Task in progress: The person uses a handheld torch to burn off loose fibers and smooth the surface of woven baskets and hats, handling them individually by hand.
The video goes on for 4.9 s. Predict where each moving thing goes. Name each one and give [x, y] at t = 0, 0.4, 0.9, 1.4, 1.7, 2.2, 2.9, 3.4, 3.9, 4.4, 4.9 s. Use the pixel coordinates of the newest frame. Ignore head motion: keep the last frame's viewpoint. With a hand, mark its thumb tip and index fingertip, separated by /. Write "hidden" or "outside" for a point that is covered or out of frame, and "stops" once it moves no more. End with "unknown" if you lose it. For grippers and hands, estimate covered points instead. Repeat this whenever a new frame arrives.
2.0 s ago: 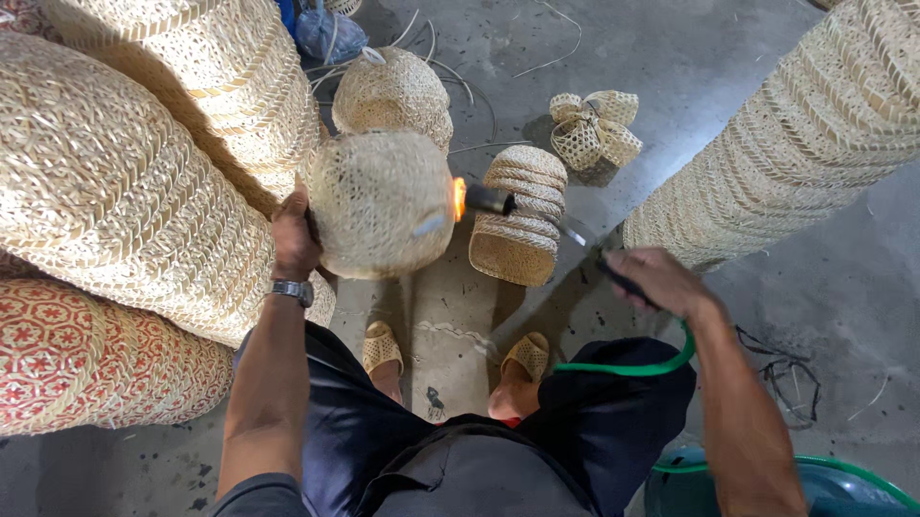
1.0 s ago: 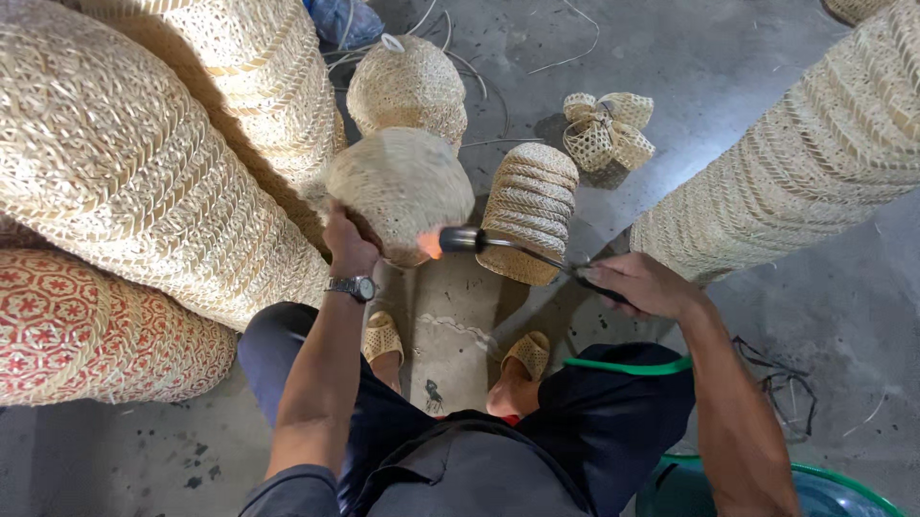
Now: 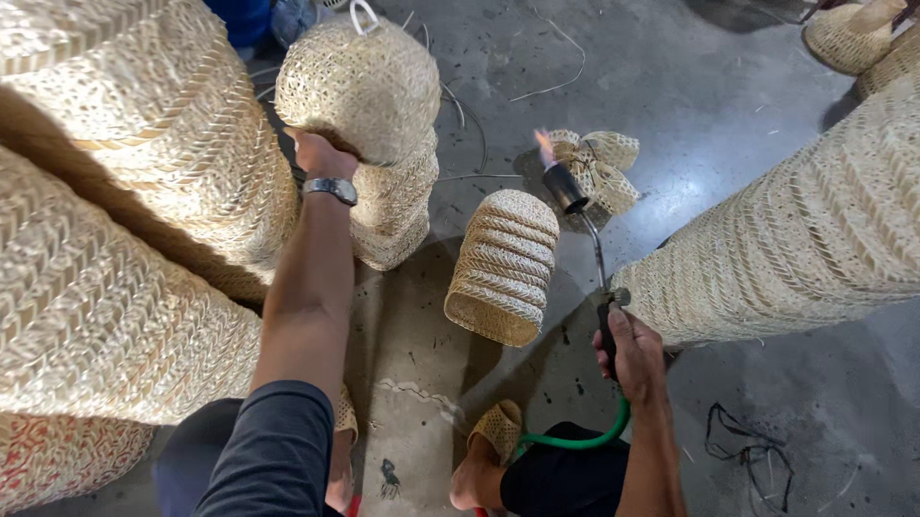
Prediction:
gas torch with green hose: [597, 251] [579, 257] [521, 251] [474, 251] [507, 248] [575, 234] [569, 244] [555, 272] [570, 287] [588, 299] [524, 377]
woven dome basket with loop: [358, 89] [356, 117] [370, 135] [378, 149] stops
woven dome basket with loop: hidden hidden hidden hidden hidden hidden hidden [476, 353] [476, 357] [400, 333] [326, 268]
short stack of nested woven baskets: [502, 267] [502, 267] [502, 267] [502, 267] [502, 267] [502, 262] [498, 284] [523, 311] [552, 344] outside outside
left hand: [285, 126]/[315, 122] [319, 113]/[265, 118] [400, 170]/[354, 101] [356, 177]/[319, 153] [377, 325]/[372, 328] [478, 294]/[481, 300] [464, 297]/[452, 312] [502, 311]/[504, 318] [519, 327]/[507, 357] [430, 359]/[418, 355] [382, 354]/[380, 355]
right hand: [618, 311]/[600, 333] [599, 306]/[587, 334] [549, 292]/[541, 310] [505, 277]/[502, 286] [537, 303]/[529, 316] [585, 292]/[573, 304] [579, 302]/[576, 305] [527, 324]/[552, 334] [529, 336]/[565, 343] [581, 353]/[587, 373] [570, 463]/[589, 456]

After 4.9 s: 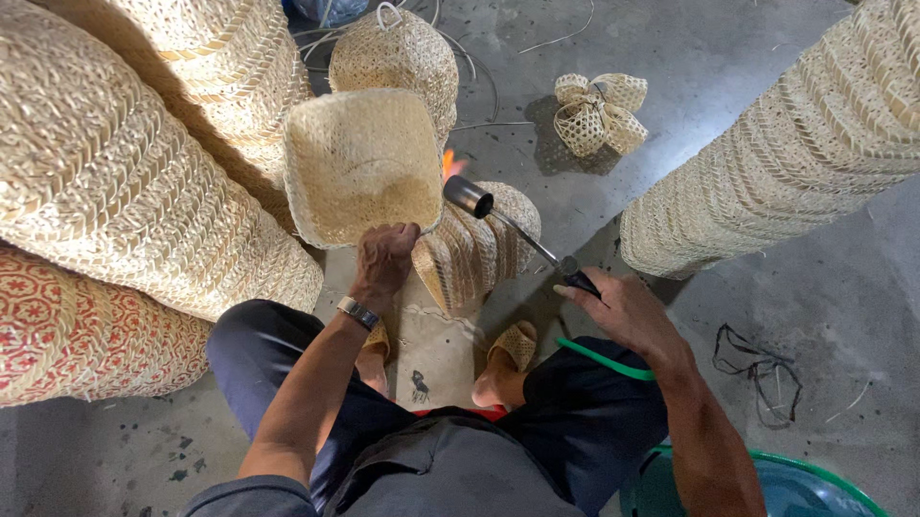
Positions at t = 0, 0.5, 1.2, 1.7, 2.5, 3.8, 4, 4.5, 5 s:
gas torch with green hose: [526, 237] [549, 215] [571, 190] [559, 169] [575, 198] [542, 195] [475, 257] [472, 234] [474, 219]
woven dome basket with loop: [364, 167] [377, 161] [410, 174] [453, 190] [413, 173] [480, 310] [465, 266] [443, 214] [434, 195]
left hand: [411, 240]/[410, 241] [404, 257]/[406, 251] [415, 271]/[416, 266] [446, 278]/[442, 278] [440, 261]/[440, 256] [416, 285]/[421, 289] [407, 276]/[414, 275] [399, 255]/[401, 242] [398, 250]/[395, 236]
right hand: [564, 295]/[581, 298] [588, 272]/[599, 274] [606, 248]/[627, 273] [595, 227]/[614, 252] [598, 266]/[605, 281] [553, 262]/[564, 266] [526, 297]/[532, 292] [506, 289]/[514, 283] [496, 275]/[512, 277]

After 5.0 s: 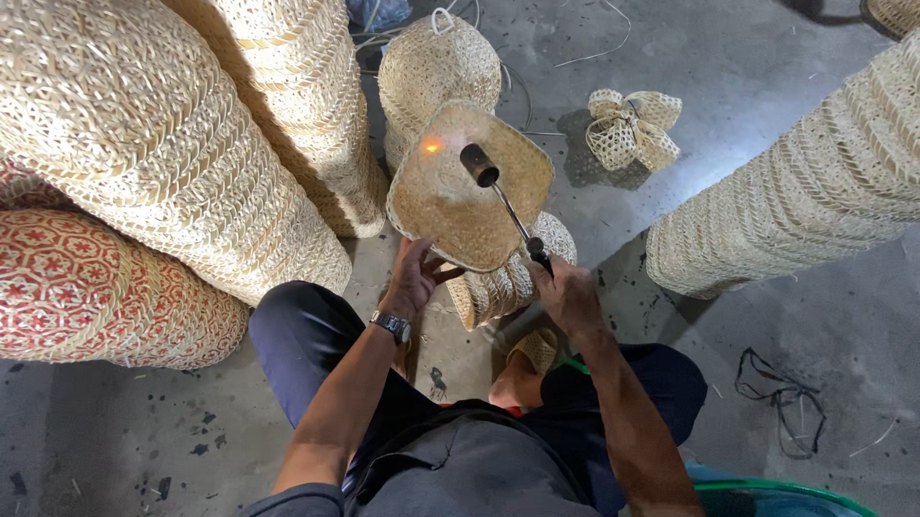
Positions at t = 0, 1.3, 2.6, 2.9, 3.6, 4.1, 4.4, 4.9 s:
gas torch with green hose: [510, 213] [527, 234] [506, 240] [507, 207] [534, 223] [586, 246] [575, 246] [561, 243]
woven dome basket with loop: [470, 187] [415, 139] [466, 162] [476, 177] [468, 197] [450, 195] [434, 180] [451, 198]
left hand: [432, 238]/[428, 224] [397, 218]/[380, 197] [428, 229]/[422, 208] [429, 229]/[428, 214] [413, 196]/[413, 199] [427, 153]/[430, 133] [427, 157]/[438, 130] [436, 191]/[440, 169]
right hand: [528, 268]/[543, 272] [554, 272]/[571, 284] [537, 275]/[540, 274] [543, 261]/[555, 263] [574, 279]/[573, 293] [610, 302]/[615, 334] [600, 297]/[604, 327] [593, 287]/[600, 314]

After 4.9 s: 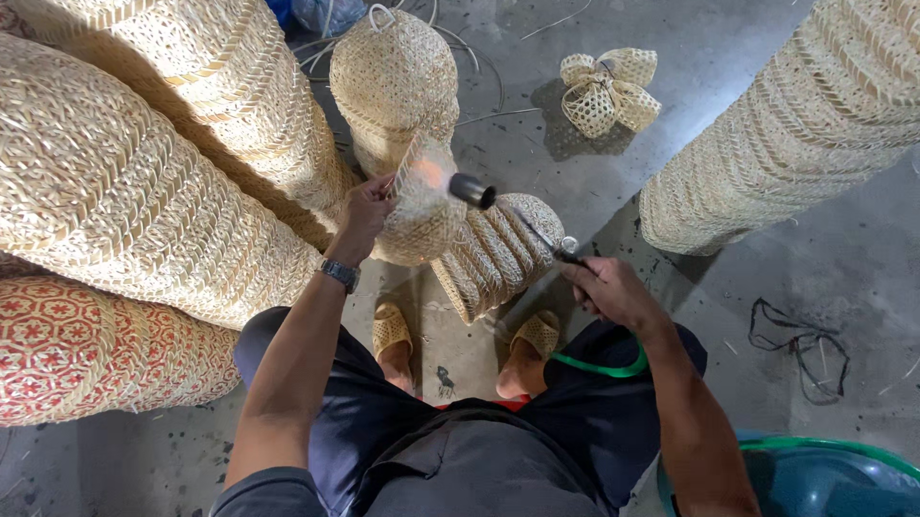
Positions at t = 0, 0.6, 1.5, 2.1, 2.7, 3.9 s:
gas torch with green hose: [529, 230] [546, 213] [566, 194] [558, 209] [560, 214] [515, 211]
woven dome basket with loop: [417, 201] [389, 214] [369, 193] [361, 158] [362, 150] [382, 165]
left hand: [400, 197]/[401, 174] [336, 194]/[341, 193] [273, 185]/[283, 178] [284, 192]/[307, 177] [282, 179]/[299, 171] [344, 185]/[353, 183]
right hand: [567, 269]/[580, 296] [596, 250]/[608, 278] [622, 236]/[629, 263] [615, 248]/[620, 274] [607, 256]/[611, 279] [562, 256]/[572, 275]

